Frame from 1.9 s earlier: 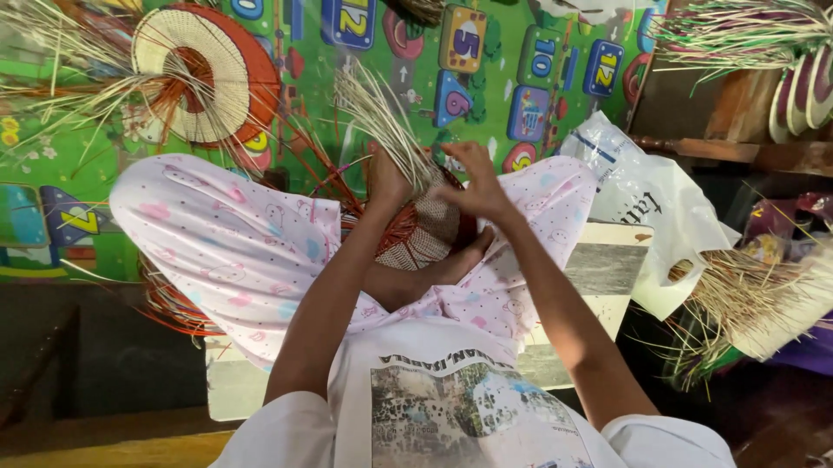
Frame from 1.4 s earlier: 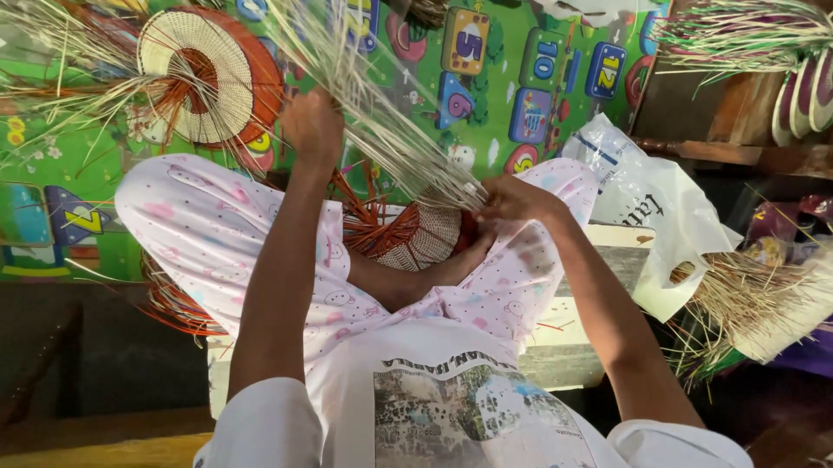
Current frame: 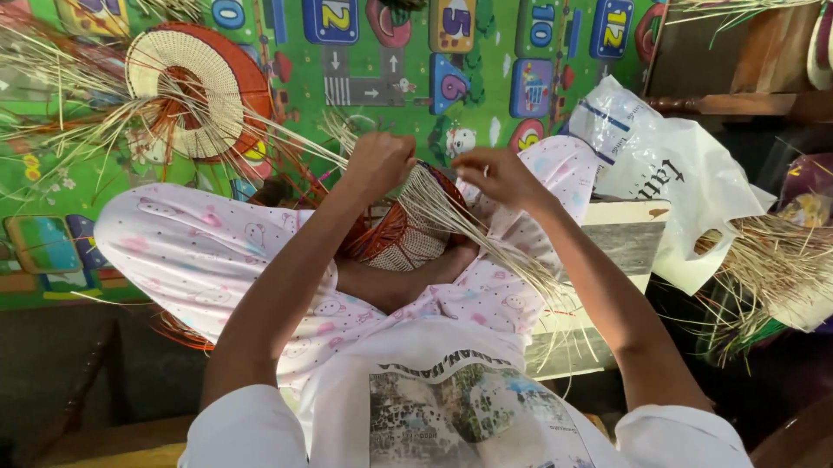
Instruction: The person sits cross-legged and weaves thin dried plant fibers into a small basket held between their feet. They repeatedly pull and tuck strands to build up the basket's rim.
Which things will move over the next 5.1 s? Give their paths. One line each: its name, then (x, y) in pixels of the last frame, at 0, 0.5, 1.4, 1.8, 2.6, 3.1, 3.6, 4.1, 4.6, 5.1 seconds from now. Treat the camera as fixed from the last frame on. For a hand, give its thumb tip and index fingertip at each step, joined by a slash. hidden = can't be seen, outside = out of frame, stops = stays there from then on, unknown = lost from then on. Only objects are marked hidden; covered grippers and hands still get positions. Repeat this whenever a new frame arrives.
small cream and red woven basket with loose fiber ends: (416, 224) (414, 224) (412, 226) (411, 225) (411, 225) (408, 230) (407, 238) (398, 247) (402, 245) (395, 247)
left hand: (413, 165)/(404, 160) (408, 169)/(413, 162) (412, 152)/(401, 166) (414, 158)/(412, 148) (417, 157)/(398, 167) (426, 167)/(420, 134) (383, 223)/(389, 240) (331, 196)/(336, 210) (380, 222)/(375, 229) (397, 294)/(393, 301)
right hand: (457, 171)/(449, 163) (495, 116)/(484, 110) (405, 154)/(402, 164) (428, 108)/(421, 122) (395, 95)/(382, 108) (432, 47)/(423, 63) (411, 168)/(415, 164) (379, 197)/(372, 197) (388, 194)/(388, 191) (367, 156)/(356, 142)

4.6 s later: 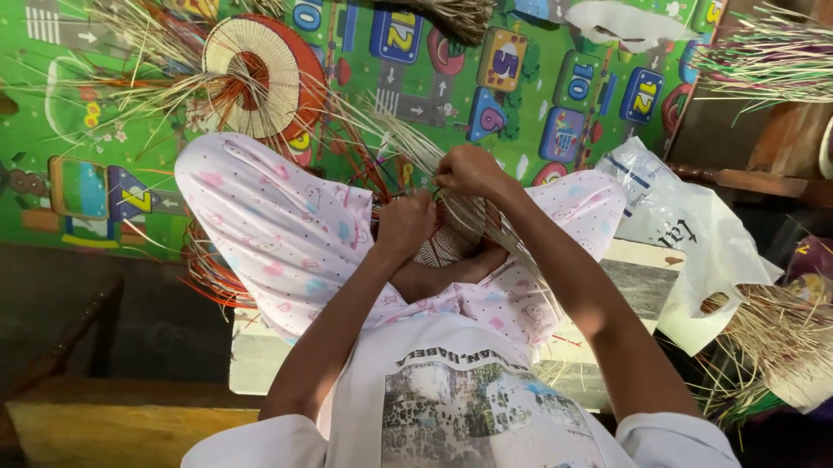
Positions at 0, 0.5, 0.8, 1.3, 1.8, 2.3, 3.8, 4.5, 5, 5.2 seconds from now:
small cream and red woven basket with loose fiber ends: (442, 230) (439, 228) (441, 240) (453, 235) (433, 243) (446, 241) (438, 230) (444, 237) (452, 243) (460, 228)
left hand: (429, 202)/(423, 208) (430, 274)/(425, 280) (474, 290)/(457, 277) (472, 316)/(451, 288) (473, 326)/(452, 301) (465, 285)/(456, 270) (424, 213)/(418, 208) (385, 218)/(379, 218) (345, 170)/(330, 174) (314, 189)/(310, 186)
right hand: (437, 183)/(436, 181) (433, 139)/(426, 125) (469, 176)/(462, 172) (507, 173)/(507, 174) (497, 201)/(494, 200) (491, 211)/(489, 210) (452, 171)/(457, 180) (413, 246)/(406, 229) (428, 250)/(414, 235) (435, 246)/(426, 234)

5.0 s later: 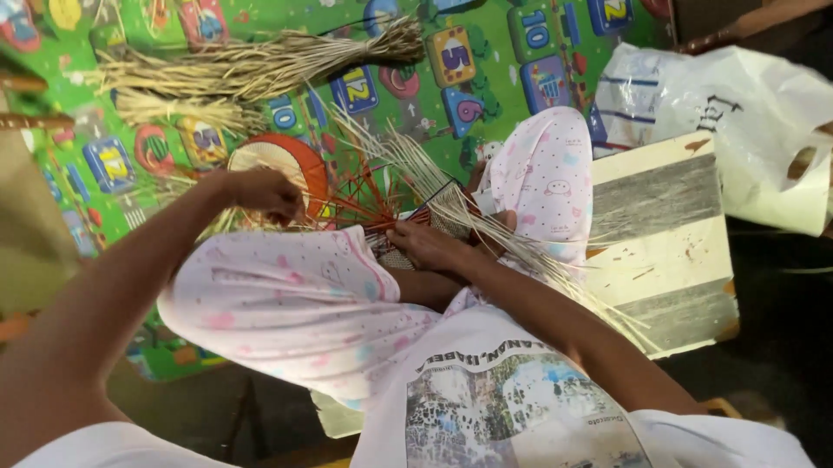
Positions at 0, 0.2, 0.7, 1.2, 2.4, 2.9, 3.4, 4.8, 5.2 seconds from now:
small cream and red woven basket with loose fiber ends: (424, 234) (426, 218) (410, 208) (423, 218) (417, 222) (414, 218) (421, 219) stops
left hand: (295, 217)/(287, 225) (289, 242)/(291, 241) (282, 305)/(284, 304) (420, 160)/(419, 175) (424, 188)/(419, 185) (412, 198)/(415, 196) (420, 195)/(416, 193) (426, 185)/(419, 185) (426, 185)/(414, 181)
right hand: (405, 248)/(388, 242) (409, 242)/(398, 237) (387, 236)/(382, 232) (446, 176)/(450, 179) (424, 204)/(429, 197) (411, 190)/(416, 173) (413, 183)/(422, 168) (409, 167)/(418, 164) (431, 183)/(435, 178)

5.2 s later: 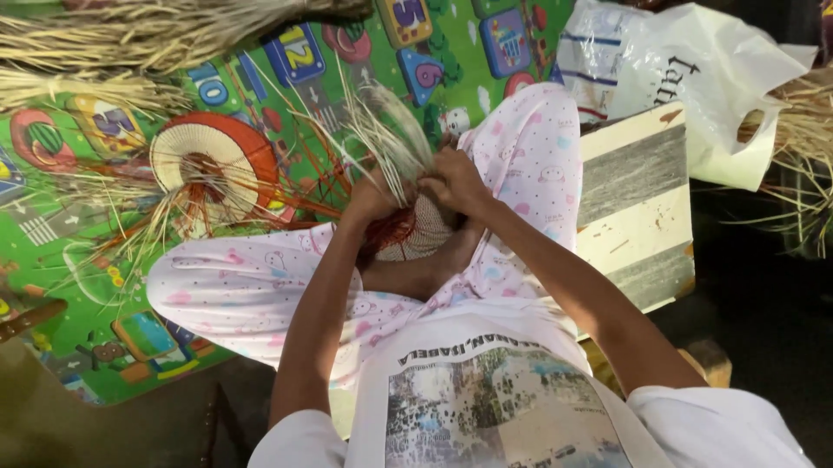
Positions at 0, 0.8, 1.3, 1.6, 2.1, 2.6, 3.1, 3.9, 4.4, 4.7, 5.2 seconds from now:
left hand: (416, 188)/(398, 181) (417, 184)/(402, 174) (418, 189)/(410, 173) (416, 180)/(412, 172) (416, 187)/(407, 165) (419, 184)/(410, 170) (422, 183)/(412, 171) (422, 178)/(416, 171) (425, 175)/(420, 173) (420, 176)/(413, 175) (419, 166)/(414, 170)
right hand: (417, 181)/(419, 175) (408, 163)/(413, 164) (420, 168)/(426, 168) (414, 185)/(422, 171) (404, 173)/(414, 161) (419, 166)/(422, 158) (410, 161)/(414, 151) (432, 193)/(425, 176) (434, 178)/(433, 160) (406, 161)/(406, 154) (430, 181)/(430, 174)

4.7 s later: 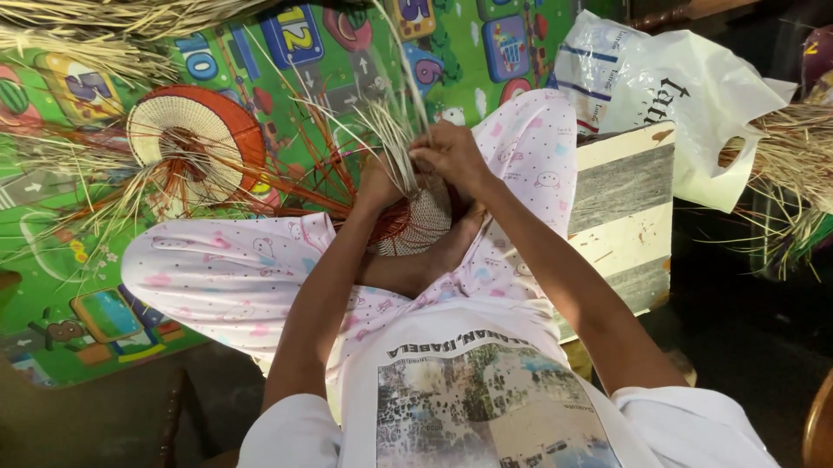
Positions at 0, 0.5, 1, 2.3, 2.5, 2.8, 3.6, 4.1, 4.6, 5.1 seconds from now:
left hand: (421, 172)/(413, 170) (421, 162)/(414, 166) (421, 175)/(413, 169) (423, 168)/(411, 174) (423, 167)/(410, 170) (422, 170)/(409, 180) (388, 136)/(388, 150) (326, 69)/(329, 81) (275, 27)/(276, 39) (378, 86)/(355, 43)
right hand: (409, 156)/(409, 148) (431, 178)/(432, 171) (410, 148)/(407, 145) (425, 167)/(428, 157) (425, 181)/(428, 171) (424, 152)/(425, 149) (388, 206)/(402, 151) (437, 206)/(441, 207) (519, 235)/(502, 256) (585, 350)/(557, 354)

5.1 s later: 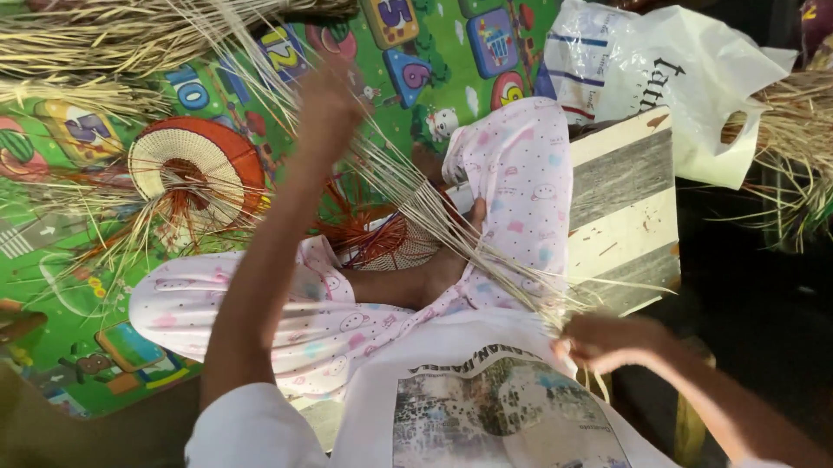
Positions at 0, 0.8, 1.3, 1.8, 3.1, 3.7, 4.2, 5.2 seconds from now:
left hand: (356, 109)/(327, 71) (414, 180)/(420, 173) (411, 192)/(417, 187) (416, 175)/(411, 178) (408, 173)/(394, 167) (423, 161)/(393, 183) (405, 177)/(397, 175) (366, 243)/(367, 255)
right hand: (588, 355)/(560, 360) (440, 116)/(444, 121) (441, 164)/(435, 157) (432, 170)/(434, 176) (420, 171)/(419, 150) (464, 87)/(469, 39) (417, 173)/(417, 180) (423, 182)/(426, 182)

